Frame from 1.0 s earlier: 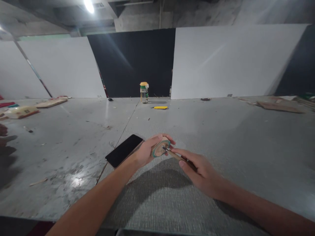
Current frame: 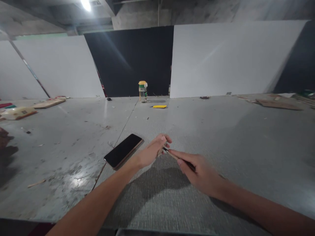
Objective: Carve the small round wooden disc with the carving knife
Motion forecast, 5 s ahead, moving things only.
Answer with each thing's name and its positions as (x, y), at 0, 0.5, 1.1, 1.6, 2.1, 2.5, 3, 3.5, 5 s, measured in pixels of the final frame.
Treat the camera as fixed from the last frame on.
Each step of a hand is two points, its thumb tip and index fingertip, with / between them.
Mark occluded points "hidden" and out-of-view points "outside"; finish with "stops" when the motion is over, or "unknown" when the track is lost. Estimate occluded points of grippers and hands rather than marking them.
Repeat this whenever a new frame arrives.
round wooden disc with teal rim: (161, 149) (162, 150) (163, 152) (159, 148) (156, 144) (157, 145) (157, 145) (157, 146) (163, 158)
wooden-handled carving knife: (179, 159) (179, 160) (179, 162) (179, 158) (184, 153) (187, 157) (188, 157) (189, 157) hidden
left hand: (164, 137)/(172, 144) (164, 137)/(172, 145) (165, 137)/(175, 148) (161, 133)/(171, 141) (156, 130)/(166, 136) (157, 131)/(166, 136) (157, 131)/(166, 137) (158, 132)/(167, 137) (185, 162)/(189, 174)
right hand: (178, 160)/(168, 152) (179, 161)/(167, 152) (178, 163)/(167, 154) (176, 161)/(169, 149) (181, 165)/(173, 145) (184, 169)/(174, 150) (185, 172)/(175, 153) (187, 170)/(177, 154) unknown

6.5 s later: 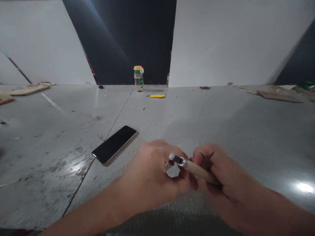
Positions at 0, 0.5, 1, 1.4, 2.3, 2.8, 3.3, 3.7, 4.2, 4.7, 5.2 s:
wooden-handled carving knife: (196, 170) (209, 173) (243, 179) (242, 185) (239, 190) (236, 193) (227, 201) (216, 211) (253, 202) (256, 213) (239, 205)
left hand: (186, 175)/(188, 181) (186, 176)/(190, 181) (206, 199)/(194, 189) (214, 215)/(194, 192) (205, 208)/(195, 190) (204, 210)/(193, 193) (200, 216)/(188, 190) outside/(188, 199) (205, 234)/(196, 201) (201, 220)/(192, 200) (198, 220)/(191, 195)
right hand: (202, 182)/(195, 175) (199, 184)/(203, 183) (207, 184)/(215, 193) (203, 191)/(215, 196) (201, 205)/(221, 203) (205, 203)/(221, 210) (198, 206)/(207, 213) (198, 221)/(202, 221) (210, 211)/(226, 219) (208, 215)/(229, 224) (203, 225)/(223, 226)

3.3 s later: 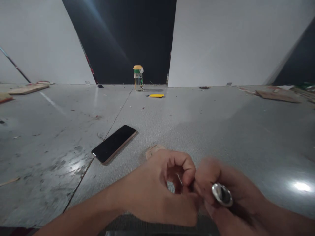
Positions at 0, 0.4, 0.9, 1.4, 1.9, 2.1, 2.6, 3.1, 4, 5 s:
round wooden disc with teal rim: (157, 156) (157, 156) hidden hidden hidden hidden hidden (160, 156) (155, 132) (159, 137)
wooden-handled carving knife: (224, 198) (214, 208) (249, 198) (252, 208) (236, 201) (239, 201) (238, 198) (197, 140) (178, 142) (177, 148)
left hand: (198, 212)/(186, 187) outside/(186, 196) (202, 229)/(194, 197) (199, 216)/(190, 197) (195, 215)/(189, 192) (188, 211)/(187, 193) (192, 212)/(189, 193) (169, 158)/(169, 144) (169, 137)/(167, 122) (170, 146)/(165, 137)
right hand: (196, 203)/(205, 210) (196, 218)/(200, 217) (207, 208)/(222, 214) (206, 211)/(226, 219) (201, 221)/(220, 221) (203, 213)/(217, 218) (201, 204)/(214, 215) (187, 148)/(194, 152) (179, 145)/(175, 148) (176, 151)/(173, 155)

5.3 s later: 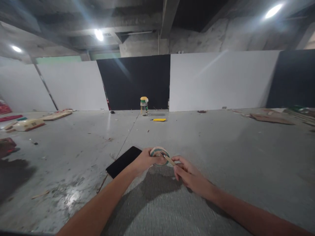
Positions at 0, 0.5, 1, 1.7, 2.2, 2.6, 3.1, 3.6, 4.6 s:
left hand: (167, 160)/(165, 159) (166, 157)/(165, 148) (165, 155)/(168, 152) (165, 154)/(167, 146) (165, 156)/(166, 146) (166, 156)/(167, 148) (165, 157)/(166, 150) (165, 159)/(166, 158) (168, 158)/(170, 149)
right hand: (172, 165)/(169, 165) (173, 163)/(167, 160) (174, 163)/(167, 155) (175, 162)/(168, 155) (175, 163)/(168, 156) (173, 166)/(167, 157) (173, 168)/(167, 156) (174, 170)/(166, 157) (176, 166)/(168, 155)

